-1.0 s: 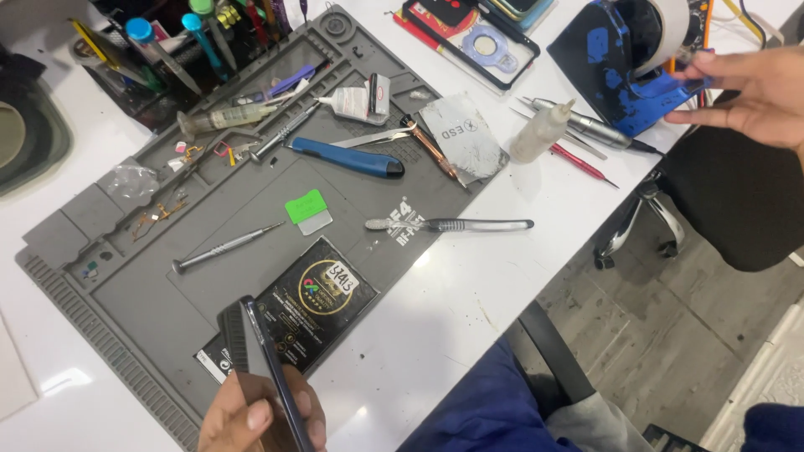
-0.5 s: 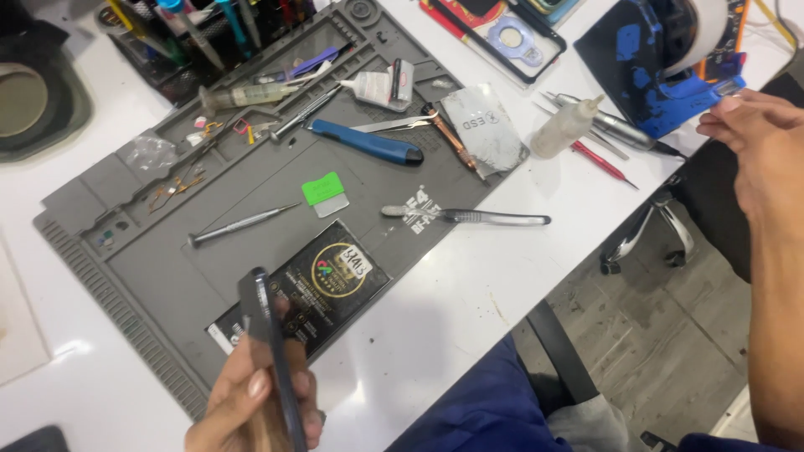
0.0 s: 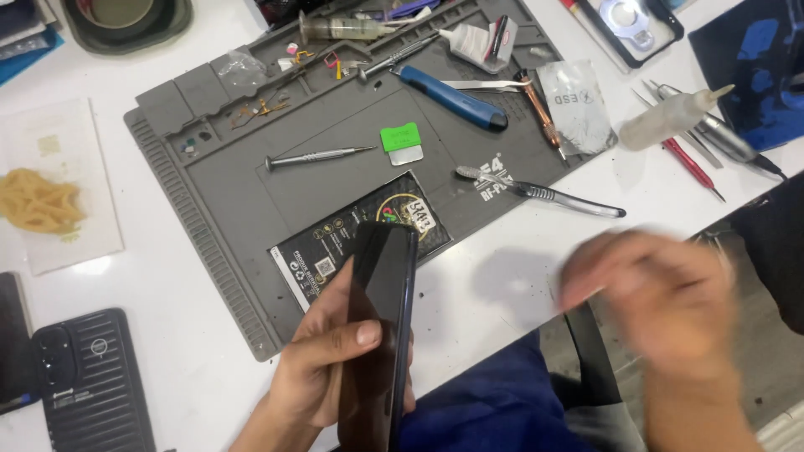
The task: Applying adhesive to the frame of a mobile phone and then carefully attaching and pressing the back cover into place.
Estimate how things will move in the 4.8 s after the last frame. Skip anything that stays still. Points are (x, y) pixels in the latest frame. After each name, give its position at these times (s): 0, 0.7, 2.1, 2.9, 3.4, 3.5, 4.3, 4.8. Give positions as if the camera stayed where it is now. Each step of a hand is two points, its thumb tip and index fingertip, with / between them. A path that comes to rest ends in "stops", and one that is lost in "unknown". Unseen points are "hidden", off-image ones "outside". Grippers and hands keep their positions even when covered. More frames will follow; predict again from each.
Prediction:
black smartphone: (377, 339) (369, 337) (312, 279) (311, 274) (324, 268) (336, 271) (350, 281) (350, 284)
left hand: (378, 332)/(400, 252) (374, 318)/(387, 251) (316, 294)/(285, 225) (311, 302)/(305, 251) (320, 295)/(333, 226) (328, 295)/(344, 221) (350, 316)/(349, 220) (350, 318)/(352, 225)
right hand: (642, 289)/(621, 279) (402, 344)/(422, 363) outside outside outside unknown

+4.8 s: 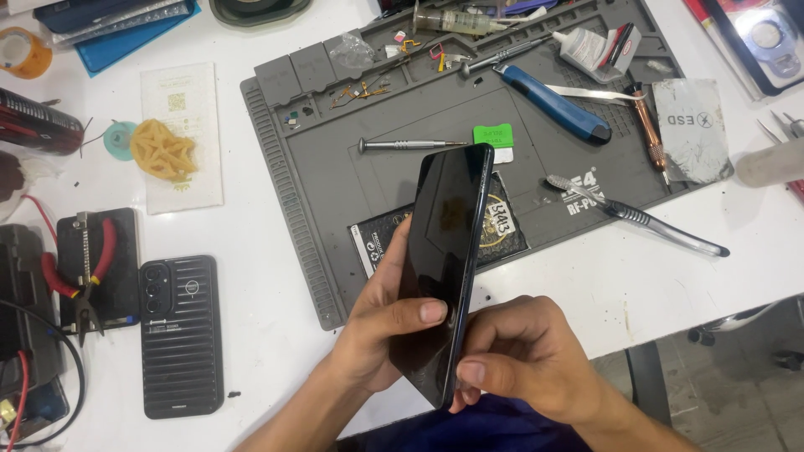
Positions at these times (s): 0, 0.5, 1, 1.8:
black smartphone: (442, 274) (397, 250) (349, 245) (378, 235)
left hand: (443, 308)/(446, 216) (420, 295)/(373, 193) (412, 296)/(320, 217) (406, 278)/(339, 211)
right hand: (460, 369)/(475, 385) (458, 396)/(485, 364) (458, 327)/(428, 344) (456, 317)/(461, 283)

